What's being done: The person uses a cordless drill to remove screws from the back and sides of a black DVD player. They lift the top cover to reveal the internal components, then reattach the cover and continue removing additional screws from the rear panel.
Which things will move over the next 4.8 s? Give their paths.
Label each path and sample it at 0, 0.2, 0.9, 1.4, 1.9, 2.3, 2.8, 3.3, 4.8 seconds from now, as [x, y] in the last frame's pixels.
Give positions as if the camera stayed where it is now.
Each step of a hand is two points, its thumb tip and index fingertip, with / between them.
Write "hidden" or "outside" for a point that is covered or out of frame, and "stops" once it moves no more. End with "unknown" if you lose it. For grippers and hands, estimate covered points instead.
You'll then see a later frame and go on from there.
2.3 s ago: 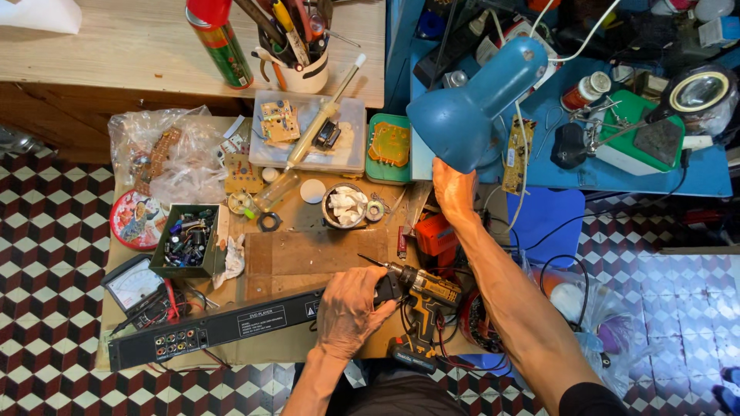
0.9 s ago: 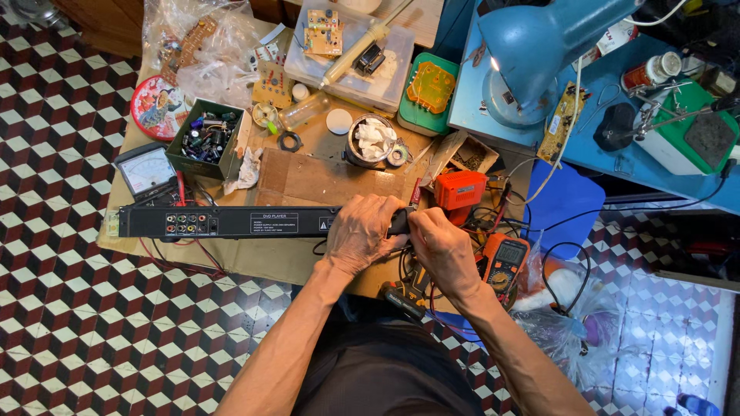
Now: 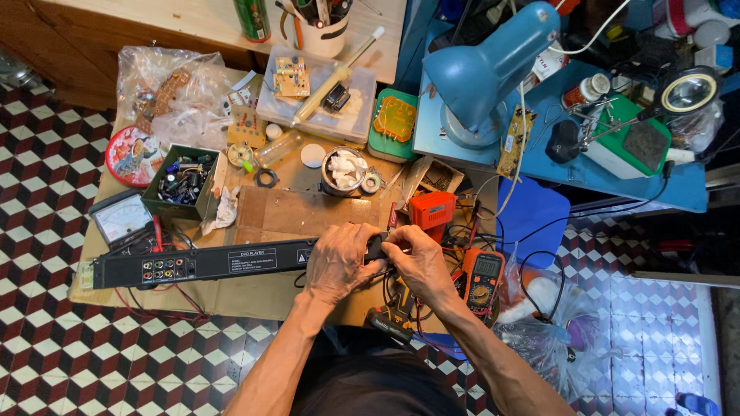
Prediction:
black DVD player: [240, 260] [244, 263] [258, 253] [259, 258] [263, 260] [262, 262] [260, 258] [255, 260] [254, 256]
yellow and black cordless drill: [399, 306] [399, 306] [399, 306] [399, 306] [424, 279] [468, 301] [539, 366] [519, 351] [496, 324]
left hand: [382, 260]/[373, 235] [385, 260]/[376, 236] [387, 258]/[379, 230] [390, 260]/[383, 232] [390, 262]/[384, 235] [392, 258]/[384, 233] [394, 259]/[383, 238] [395, 255]/[389, 238] [391, 249]/[389, 240]
right hand: [385, 246]/[388, 244] [387, 248]/[390, 246] [391, 241]/[397, 239] [440, 286]/[439, 285] [409, 279]/[410, 279] [453, 302]/[455, 301] [520, 364]/[537, 330] [486, 358]/[495, 339] [463, 335]/[483, 323]

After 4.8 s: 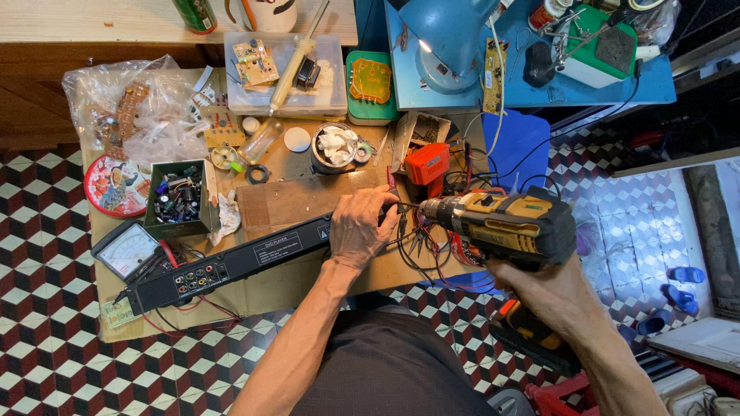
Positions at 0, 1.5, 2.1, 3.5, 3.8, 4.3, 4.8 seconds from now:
black DVD player: [266, 251] [264, 252] [260, 249] [283, 249] [283, 250] [281, 250] [280, 257]
yellow and black cordless drill: [515, 243] [487, 203] [480, 193] [582, 243] [582, 241] [623, 245] outside
left hand: [395, 208]/[391, 200] [396, 219]/[387, 197] [396, 217]/[389, 198] [396, 208]/[390, 199] [397, 208]/[391, 199] [392, 200]/[389, 193] [389, 195]/[387, 180]
right hand: [486, 263]/[499, 248] [459, 230]/[445, 182] [497, 244]/[459, 180] [467, 277]/[464, 280] [464, 274]/[461, 278] [472, 280]/[469, 279] [508, 278]/[501, 256]

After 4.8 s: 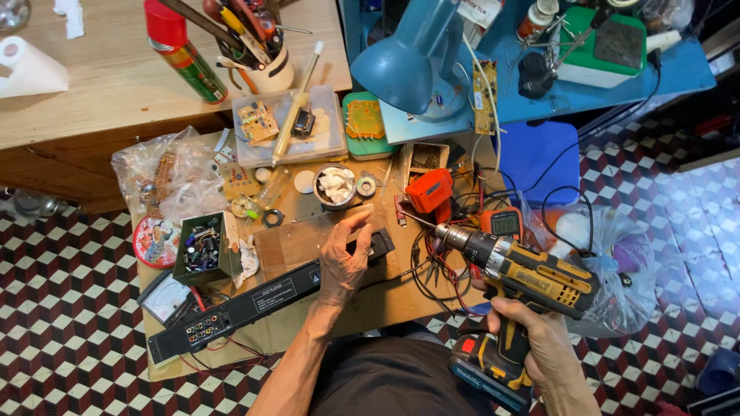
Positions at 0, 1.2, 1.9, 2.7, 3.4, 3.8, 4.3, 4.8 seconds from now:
black DVD player: [272, 297] [235, 298] [235, 298] [238, 309] [238, 323] [233, 325] [239, 327] [243, 329]
yellow and black cordless drill: [523, 295] [526, 328] [506, 321] [517, 268] [460, 266] [451, 260] [444, 255] [444, 255]
left hand: [368, 227]/[365, 213] [358, 245]/[367, 246] [418, 276]/[430, 275] [343, 272]/[342, 267] [311, 305]/[300, 285] stops
right hand: [499, 301]/[494, 276] [506, 339]/[498, 307] [490, 324]/[476, 311] [504, 275]/[491, 267] [451, 290]/[437, 291] [440, 284]/[429, 284] [435, 279]/[423, 280] [433, 279]/[419, 282]

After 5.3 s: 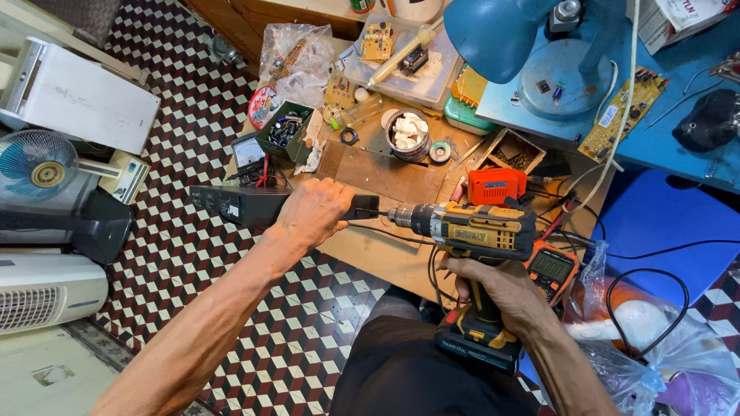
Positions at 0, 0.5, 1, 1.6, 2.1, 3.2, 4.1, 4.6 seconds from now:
black DVD player: [275, 207] [275, 207] [276, 207] [281, 207] [301, 198] [297, 195] [297, 200] [323, 195]
yellow and black cordless drill: [481, 252] [481, 254] [480, 255] [479, 262] [501, 265] [561, 290] [504, 283] [425, 247]
left hand: [344, 227]/[339, 201] [343, 228]/[341, 204] [342, 231]/[341, 206] [348, 232]/[347, 211] [372, 220]/[377, 201] [479, 215]/[487, 195] [308, 221]/[319, 184] [339, 215]/[345, 180]
right hand: [453, 265]/[452, 271] [451, 264]/[453, 269] [447, 267]/[447, 269] [448, 277]/[447, 275] [475, 277]/[472, 275] [524, 293]/[529, 275] [472, 274]/[483, 258] [405, 228]/[429, 218]

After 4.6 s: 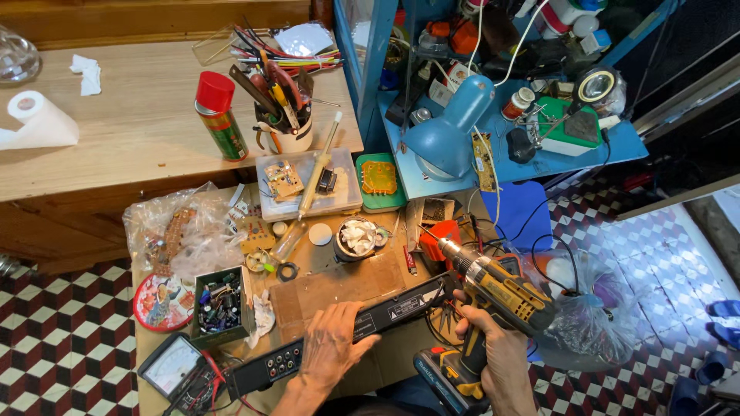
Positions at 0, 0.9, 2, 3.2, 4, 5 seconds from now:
black DVD player: [345, 333] [371, 307] [371, 307] [371, 307] [371, 307] [381, 312]
yellow and black cordless drill: [491, 310] [476, 278] [474, 281] [396, 391] outside outside
left hand: [376, 340]/[359, 306] [421, 168]/[419, 167] [387, 174]/[385, 174] [272, 276]/[281, 279] [258, 382]/[276, 375] [289, 366]/[277, 328]
right hand: [466, 306]/[471, 288] [462, 277]/[459, 262] [460, 282]/[454, 266] [373, 400]/[378, 355] outside outside

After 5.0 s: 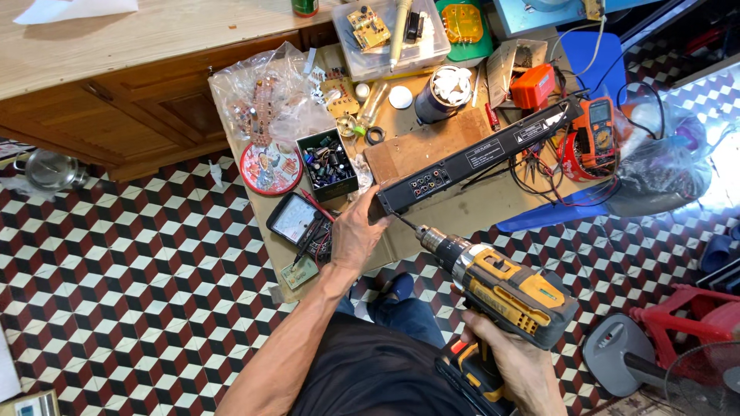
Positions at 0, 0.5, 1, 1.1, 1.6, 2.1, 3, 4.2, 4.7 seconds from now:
black DVD player: [481, 157] [481, 156] [478, 157] [479, 156] [480, 152] [481, 153] [490, 147] [505, 146] [607, 113]
yellow and black cordless drill: [503, 303] [501, 296] [494, 286] [495, 286] [473, 196] [447, 199] [458, 188] [681, 219] [630, 212]
left hand: [393, 219]/[376, 185] [393, 219]/[377, 185] [394, 218]/[378, 189] [395, 218]/[378, 189] [399, 218]/[379, 188] [399, 218]/[379, 191] [401, 217]/[380, 191] [439, 207]/[421, 174] [558, 159]/[522, 106]
right hand: [469, 316]/[472, 305] [467, 304]/[468, 290] [464, 302]/[468, 283] [465, 301]/[471, 281] [462, 250]/[449, 188] [447, 232]/[447, 207] [461, 228]/[457, 203] [643, 221]/[653, 205] [607, 214]/[603, 206]

